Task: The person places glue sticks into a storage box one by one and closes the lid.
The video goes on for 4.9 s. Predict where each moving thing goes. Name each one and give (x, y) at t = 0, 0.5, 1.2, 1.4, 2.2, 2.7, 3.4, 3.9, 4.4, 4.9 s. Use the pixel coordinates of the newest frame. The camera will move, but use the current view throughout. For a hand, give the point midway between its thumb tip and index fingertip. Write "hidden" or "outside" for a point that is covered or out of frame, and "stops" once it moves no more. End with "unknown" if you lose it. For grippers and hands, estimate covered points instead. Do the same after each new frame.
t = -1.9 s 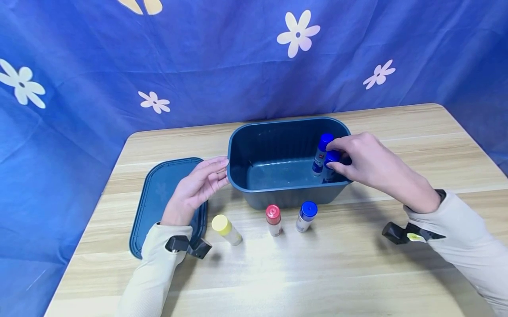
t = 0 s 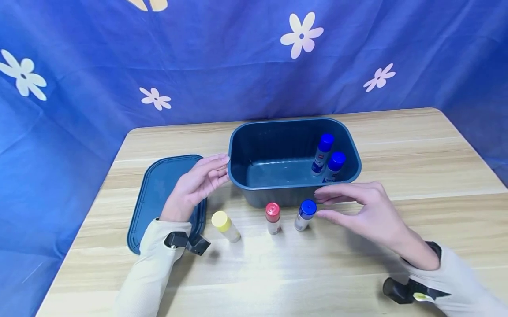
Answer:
blue-capped glue stick: (305, 215) (304, 215) (305, 215) (306, 215) (307, 214) (309, 212) (317, 192) (321, 181) (324, 173) (326, 163)
right hand: (306, 207) (293, 211) (293, 211) (294, 211) (296, 210) (298, 207) (308, 183) (313, 169) (317, 155) (322, 143)

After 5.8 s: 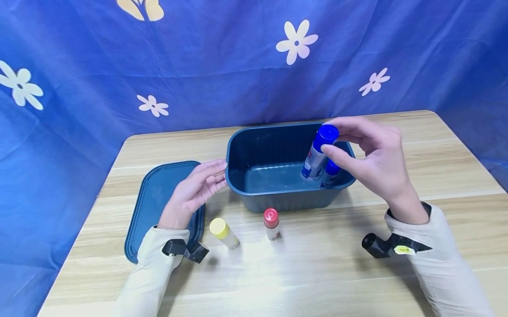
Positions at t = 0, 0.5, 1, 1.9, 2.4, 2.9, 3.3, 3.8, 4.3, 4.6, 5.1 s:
blue-capped glue stick: (319, 152) (314, 156) (312, 158) (309, 168) stops
right hand: (314, 137) (309, 144) (305, 147) (298, 158) (296, 159) (296, 159) (296, 160) (296, 161) (298, 159) (301, 157) (320, 148)

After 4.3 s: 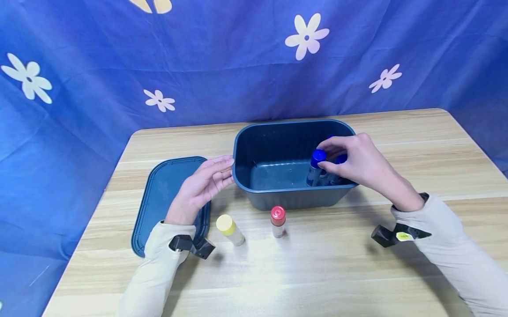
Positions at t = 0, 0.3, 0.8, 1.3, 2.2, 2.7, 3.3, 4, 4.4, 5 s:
left hand: (221, 161) (221, 160) (220, 160) (220, 160) (217, 160) (210, 169) (188, 194) (206, 227) (213, 227) (214, 227)
right hand: (306, 157) (310, 155) (329, 147) (356, 149) (355, 159) stops

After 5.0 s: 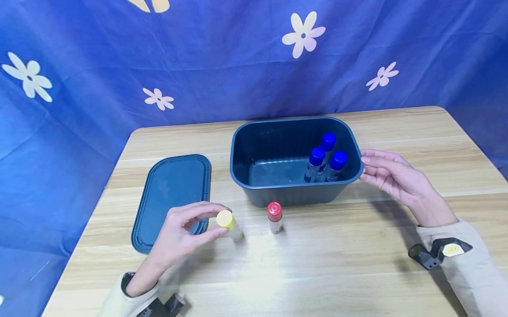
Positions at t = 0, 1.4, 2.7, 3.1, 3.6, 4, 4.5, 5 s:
yellow-capped glue stick: (229, 225) (235, 179) (256, 150) (259, 154) (260, 158) (260, 160) stops
left hand: (212, 222) (211, 165) (239, 138) (246, 144) (250, 148) (251, 150) (251, 152) (251, 157)

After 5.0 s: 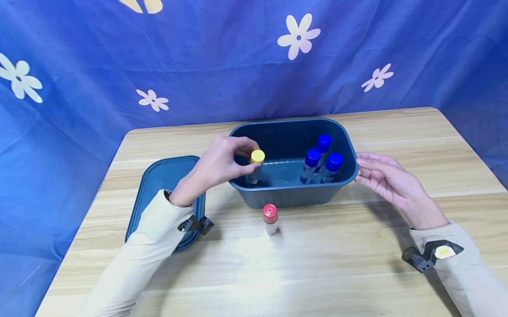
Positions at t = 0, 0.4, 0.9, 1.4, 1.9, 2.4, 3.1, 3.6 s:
left hand: (246, 160) (247, 165) (247, 162) (245, 155) (247, 167) (255, 197) (262, 215) (262, 215)

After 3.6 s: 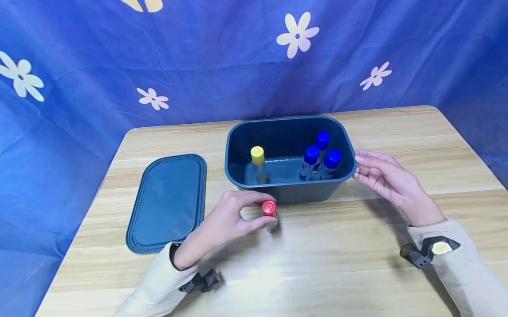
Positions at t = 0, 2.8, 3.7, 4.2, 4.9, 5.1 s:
red-capped glue stick: (270, 216) (283, 158) (289, 150) (290, 160) stops
left hand: (262, 212) (270, 147) (284, 140) (285, 153) (282, 159) (282, 158)

